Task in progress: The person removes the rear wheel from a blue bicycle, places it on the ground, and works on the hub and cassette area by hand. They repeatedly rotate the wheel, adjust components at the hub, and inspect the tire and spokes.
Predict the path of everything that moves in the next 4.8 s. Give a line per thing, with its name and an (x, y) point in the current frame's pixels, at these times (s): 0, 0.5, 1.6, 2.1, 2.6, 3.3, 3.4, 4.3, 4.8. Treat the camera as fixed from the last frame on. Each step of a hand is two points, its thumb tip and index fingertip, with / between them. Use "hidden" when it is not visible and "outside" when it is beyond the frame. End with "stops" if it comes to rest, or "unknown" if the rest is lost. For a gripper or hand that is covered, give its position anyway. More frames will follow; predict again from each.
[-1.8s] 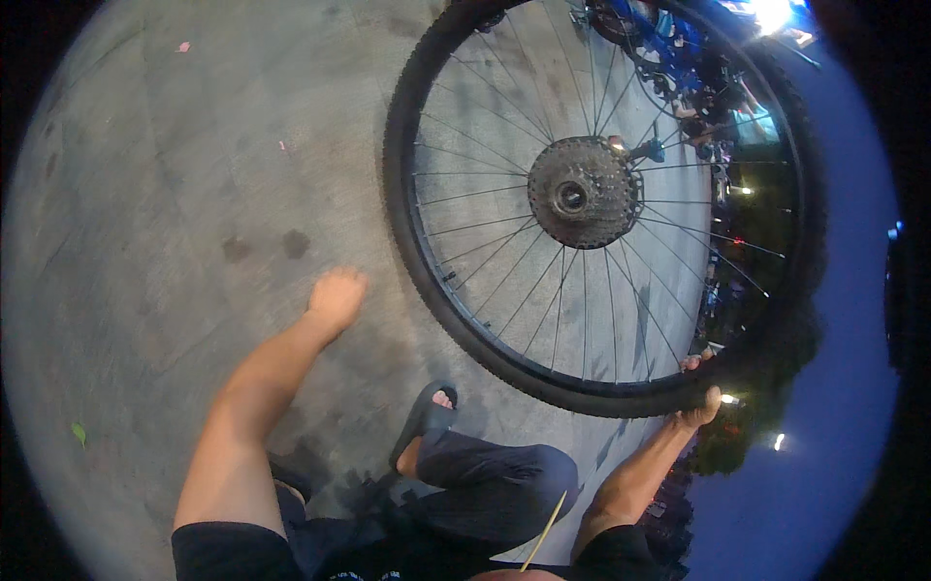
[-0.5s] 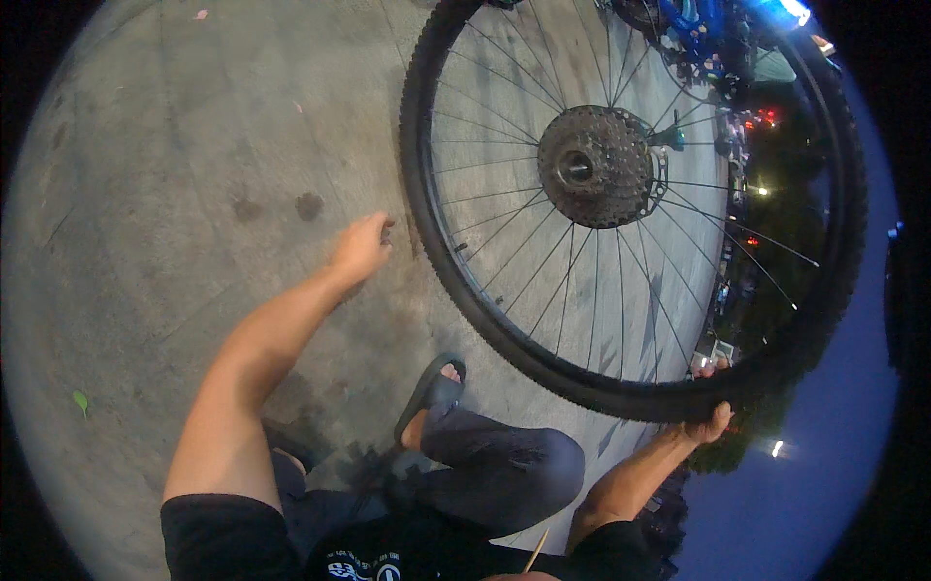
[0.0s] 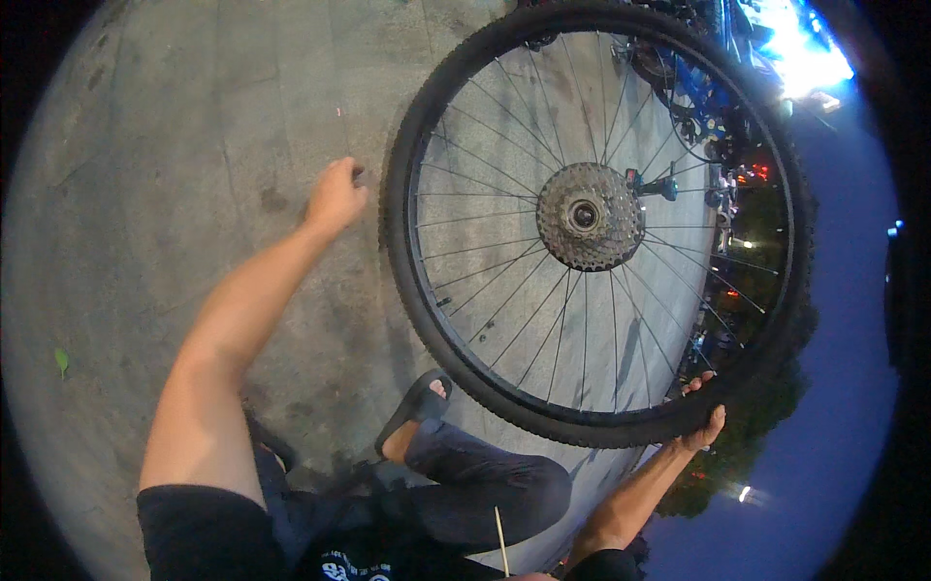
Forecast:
bicycle rear wheel with black tire: (594, 218) (596, 222) (655, 537) (174, 193) (251, 198) (245, 169) (252, 165) (273, 130) (272, 137)
small dark axle nut: hidden hidden hidden (375, 46) (290, 120) (394, 128) (411, 136) (465, 131) (463, 133)
left hand: (356, 188)/(355, 170) (353, 243)/(356, 221) unknown
right hand: (719, 411)/(718, 373) (718, 411)/(716, 372) (708, 433)/(728, 317) (384, 286)/(407, 268) (428, 307)/(450, 283) (405, 125)/(422, 118) (422, 135)/(435, 124) (468, 156)/(476, 121) (465, 157)/(469, 133)

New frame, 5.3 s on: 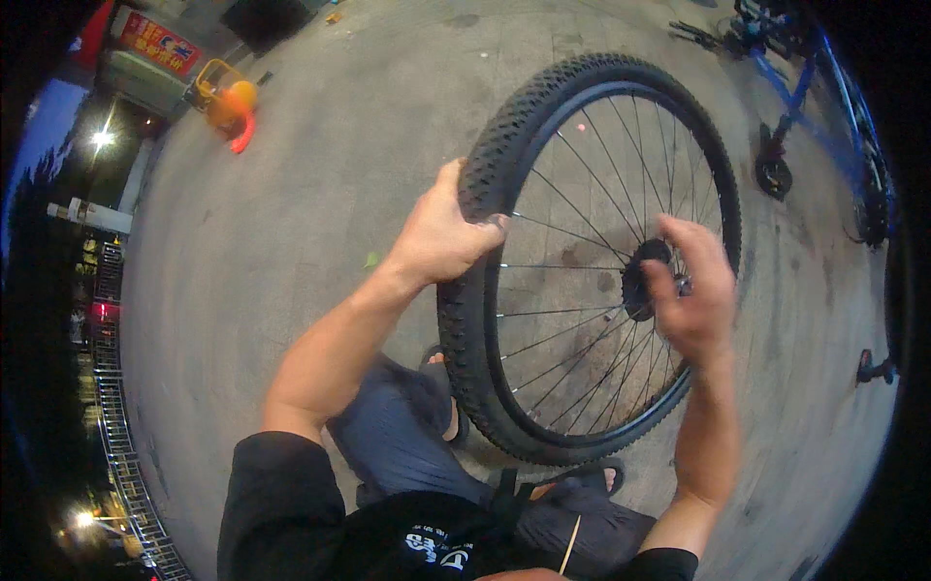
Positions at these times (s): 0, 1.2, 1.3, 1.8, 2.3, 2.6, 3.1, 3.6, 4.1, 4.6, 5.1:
left hand: (497, 222)/(470, 172) (479, 213)/(464, 173) (476, 214)/(461, 171) (479, 215)/(456, 169) (479, 215)/(457, 166) (482, 213)/(458, 164) (484, 214)/(458, 164) (486, 216)/(458, 165) (485, 214)/(458, 162) (482, 215)/(456, 168) (477, 211)/(455, 165)
right hand: (648, 265)/(661, 218) (688, 299)/(696, 290) stops

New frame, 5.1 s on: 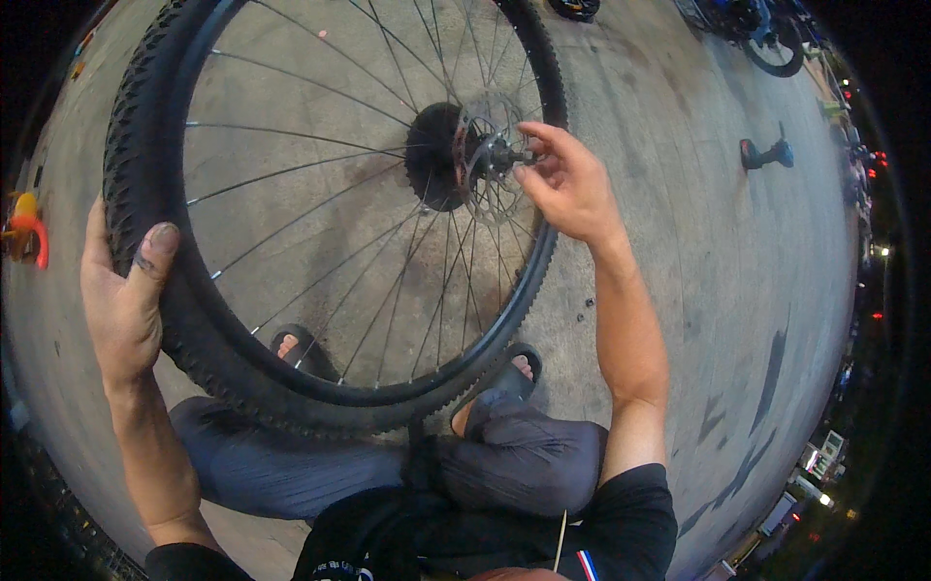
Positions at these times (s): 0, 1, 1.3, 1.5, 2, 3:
bicycle rear wheel with black tire: (372, 171) (399, 175) (391, 170) (391, 163) (393, 164) (364, 177)
small dark axle nut: (528, 157) (570, 257) (569, 261) hidden hidden hidden
left hand: (163, 220)/(137, 172) (123, 212)/(120, 178) (132, 219)/(120, 176) (134, 214)/(124, 171) (146, 221)/(134, 175) (93, 225)/(79, 173)
right hand: (519, 167)/(527, 143) (565, 262)/(571, 253) (598, 190)/(602, 185) (540, 162)/(543, 147) (508, 169)/(519, 147) (511, 168)/(520, 151)

